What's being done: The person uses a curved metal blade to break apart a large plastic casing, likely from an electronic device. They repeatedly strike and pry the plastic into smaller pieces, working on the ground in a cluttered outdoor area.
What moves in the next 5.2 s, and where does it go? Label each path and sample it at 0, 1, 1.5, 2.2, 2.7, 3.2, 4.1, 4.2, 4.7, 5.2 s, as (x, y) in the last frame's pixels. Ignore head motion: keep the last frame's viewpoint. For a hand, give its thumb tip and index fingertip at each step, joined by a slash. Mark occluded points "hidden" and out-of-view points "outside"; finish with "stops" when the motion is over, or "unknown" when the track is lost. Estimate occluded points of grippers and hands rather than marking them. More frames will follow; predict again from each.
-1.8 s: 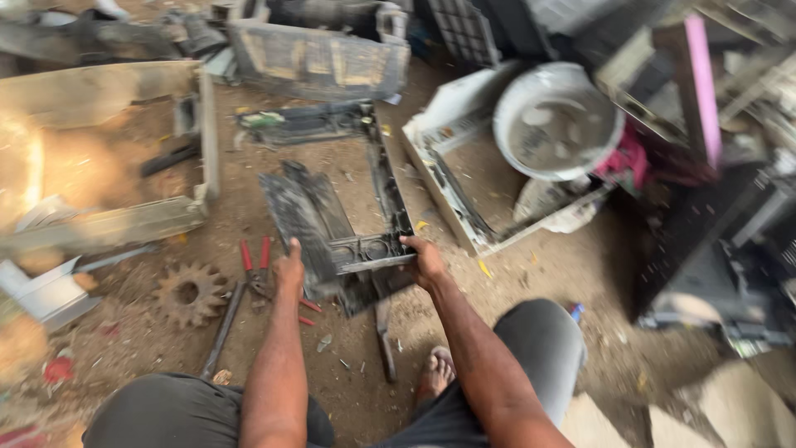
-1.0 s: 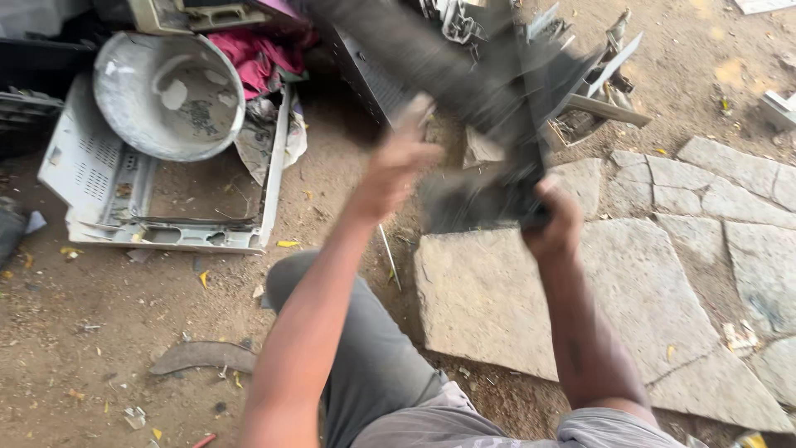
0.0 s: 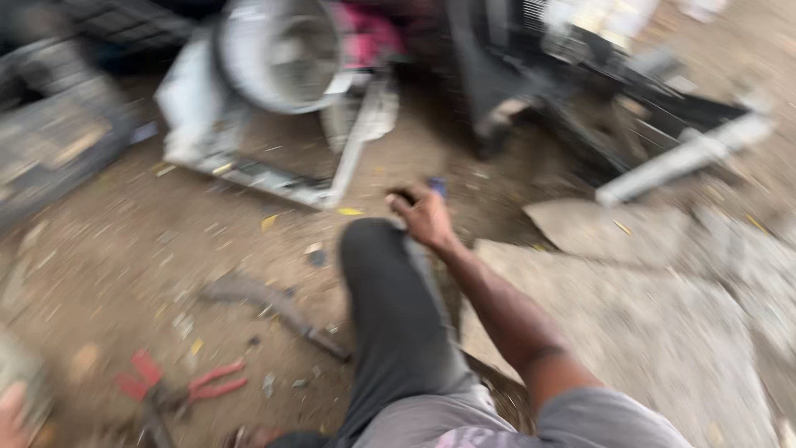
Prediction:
beige plastic casing: hidden outside outside (27, 304) (58, 335) (75, 326) outside outside outside outside
curved metal blade: (274, 309) (274, 309) (274, 309) (274, 309) (274, 309) (274, 309) (255, 306) (258, 305) (202, 296) (140, 238)
left hand: (56, 396)/(48, 385) outside (183, 310)/(179, 309) (53, 397)/(46, 426) (140, 379)/(123, 399) (115, 386)/(116, 392) outside outside outside outside
right hand: (388, 201)/(386, 192) (265, 317)/(250, 304) (210, 257)/(203, 236) (229, 308)/(221, 290) (234, 288)/(234, 260) (313, 287)/(323, 277) (277, 335)/(288, 342) (277, 329)/(288, 340) (262, 309)/(275, 301) (219, 282)/(231, 289)

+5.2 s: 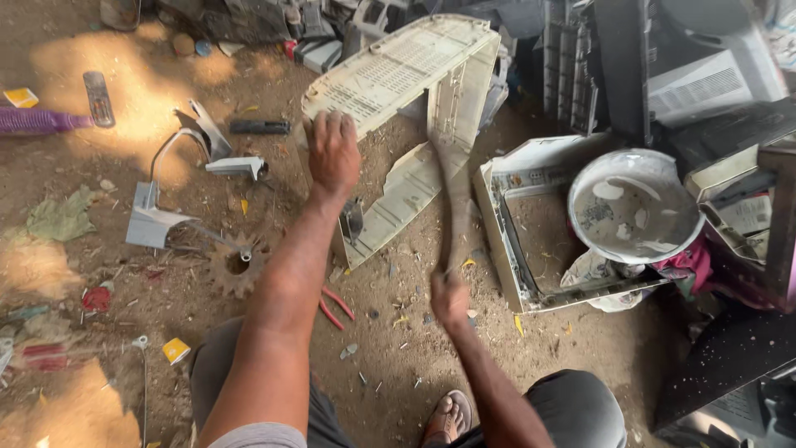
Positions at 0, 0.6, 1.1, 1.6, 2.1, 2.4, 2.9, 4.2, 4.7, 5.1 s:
beige plastic casing: (398, 131) (374, 114) (373, 123) (305, 139) (264, 160) (264, 196) (335, 267) (324, 207) (324, 201) (332, 200)
curved metal blade: (453, 205) (450, 193) (418, 235) (557, 192) (453, 301) (456, 324) (456, 324) (417, 316) (374, 326) (687, 214)
left hand: (347, 121)/(345, 111) (311, 126)/(311, 109) (308, 132)/(307, 116) (273, 152)/(270, 133) (277, 220)/(264, 191) (311, 313)/(286, 287) (234, 187)/(186, 193) (233, 236)/(238, 247) (239, 230)/(237, 237) (255, 226)/(257, 236)
right hand: (440, 270)/(435, 279) (434, 268)/(437, 281) (430, 271)/(435, 275) (471, 260)/(460, 281) (427, 299)/(432, 310) (354, 281)/(341, 291) (407, 297)/(410, 298) (398, 332)/(396, 331) (373, 324)/(373, 335) (442, 171)/(440, 173)

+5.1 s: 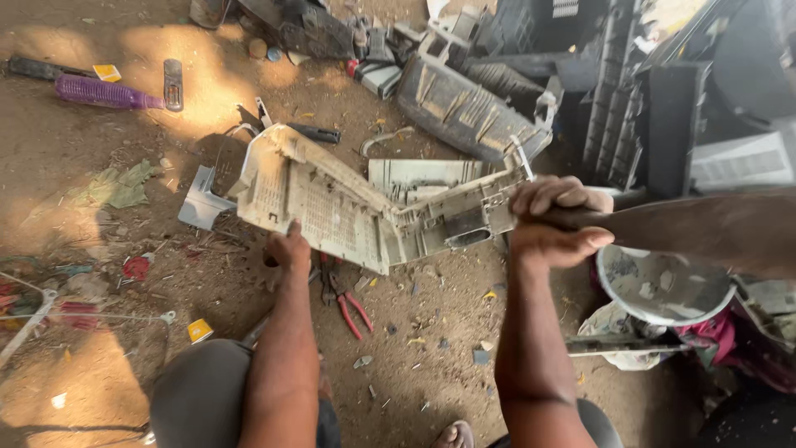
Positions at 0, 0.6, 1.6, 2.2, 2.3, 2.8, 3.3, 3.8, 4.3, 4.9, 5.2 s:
beige plastic casing: (367, 205) (365, 209) (360, 217) (356, 214) (362, 231) (349, 219) (349, 216) (293, 202) (321, 198) (345, 273) (371, 278)
curved metal blade: (696, 230) (437, 208) (430, 253) (413, 289) (422, 301) (414, 298) (486, 263) (489, 218) (433, 406) stops
bent beige plastic panel fragment: (423, 178) (423, 178) (423, 178) (423, 178) (423, 178) (423, 178) (423, 178) (423, 178) (423, 178) (471, 216) (479, 271)
beige plastic fragment with speaker slot: hidden hidden hidden hidden hidden hidden hidden (445, 180) (445, 180) (437, 196) (458, 199)
left hand: (296, 219)/(295, 229) (301, 219)/(292, 231) (285, 227)/(269, 236) (281, 224)/(276, 229) (278, 230)/(269, 238) (279, 227)/(274, 231) (281, 223)/(271, 223) (265, 213)/(257, 214) (309, 181)/(302, 187) (322, 229)/(313, 232) (340, 232)/(332, 236)
right hand: (485, 183)/(481, 186) (438, 278)/(432, 294) (413, 298)/(414, 307) (420, 325)/(422, 343) (420, 333)/(423, 351) (421, 329)/(431, 338) (465, 309)/(459, 322) (455, 295)/(451, 322) (418, 321)/(431, 329) (483, 258)/(488, 258) (496, 292)/(496, 301)

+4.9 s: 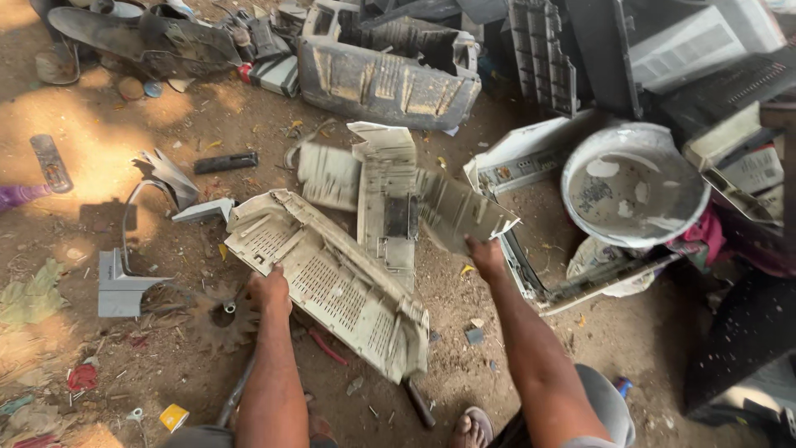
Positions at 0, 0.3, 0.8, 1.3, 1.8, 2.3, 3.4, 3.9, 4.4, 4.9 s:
beige plastic casing: (330, 284) (359, 279) (404, 243) outside outside outside outside hidden hidden hidden
large black plastic TV casing: (746, 348) (746, 348) (746, 348) (746, 348) (746, 348) (746, 348) outside outside outside (365, 242)
bent beige plastic panel fragment: (435, 202) (464, 267) (603, 347) outside outside outside outside hidden hidden hidden
beige plastic fragment with speaker slot: (386, 199) (402, 207) (684, 313) hidden hidden hidden hidden hidden hidden hidden
left hand: (278, 262)/(271, 265) (300, 258)/(294, 262) (426, 243)/(416, 213) outside (608, 376)/(593, 341) (413, 322)/(400, 301) unknown
right hand: (463, 236)/(470, 234) (484, 275)/(487, 283) (611, 370)/(607, 382) outside outside outside outside outside outside (395, 386)/(394, 368)

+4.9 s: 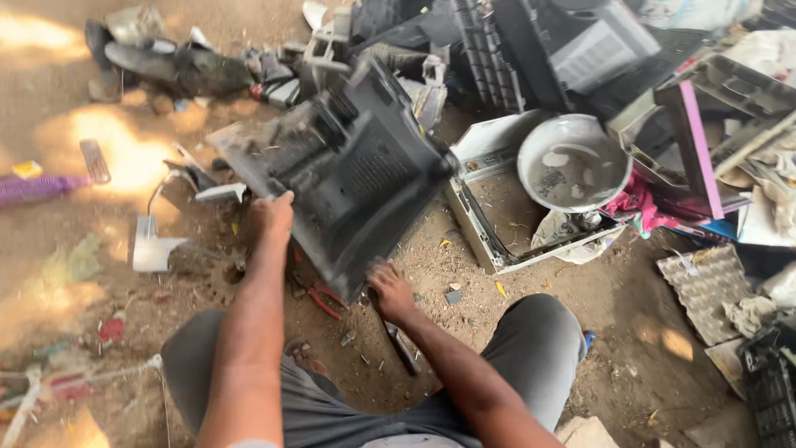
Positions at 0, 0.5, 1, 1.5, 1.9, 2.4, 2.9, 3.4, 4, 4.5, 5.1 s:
curved metal blade: (398, 342) (394, 296) (390, 297) (440, 271) (408, 235) (377, 263) (417, 170) (387, 261) (368, 234) (394, 272) (438, 176)
large black plastic TV casing: (342, 174) (354, 160) (353, 159) (366, 171) (370, 166) (320, 151) (360, 151) (367, 154) (397, 154) (373, 147) (329, 131)
left hand: (287, 186)/(270, 199) (285, 192)/(274, 198) (281, 192)/(263, 198) (297, 196)/(282, 203) (294, 210)/(279, 221) (295, 244)/(286, 249) (302, 227)/(295, 240) (304, 222)/(297, 235) (322, 211)/(314, 223) (308, 229)/(302, 243) (284, 197)/(281, 207)
right hand: (367, 289)/(366, 274) (403, 335)/(410, 331) (389, 321)/(390, 326) (437, 324)/(441, 335) (412, 293)/(412, 296) (393, 308)/(401, 306) (402, 250)/(401, 258) (400, 296)/(405, 307) (373, 242)/(368, 251) (407, 304)/(413, 312) (423, 240)/(426, 261)

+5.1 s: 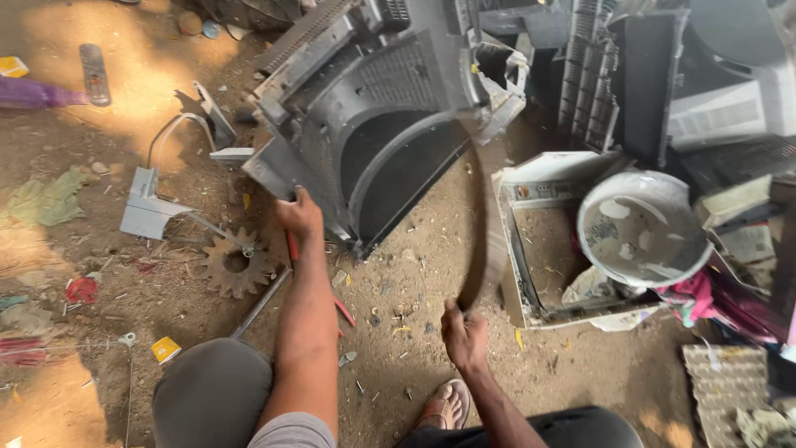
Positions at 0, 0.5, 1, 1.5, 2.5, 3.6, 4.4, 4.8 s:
curved metal blade: (488, 218) (395, 262) (394, 272) (380, 273) (452, 138) (400, 207) (392, 221) (448, 151)
large black plastic TV casing: (367, 124) (376, 127) (365, 123) (367, 130) (374, 94) (396, 125) stops
left hand: (297, 188)/(291, 197) (290, 191)/(278, 198) (287, 188)/(278, 198) (293, 193)/(281, 197) (304, 190)/(301, 199) (300, 191)/(290, 198) (314, 197)/(304, 207) (309, 196)/(299, 200)
right hand: (455, 294)/(453, 317) (394, 307)/(395, 321) (404, 319)/(409, 338) (397, 322)/(405, 335) (388, 191)/(385, 203) (408, 243)/(410, 253) (386, 262)/(387, 279) (401, 219)/(400, 226)

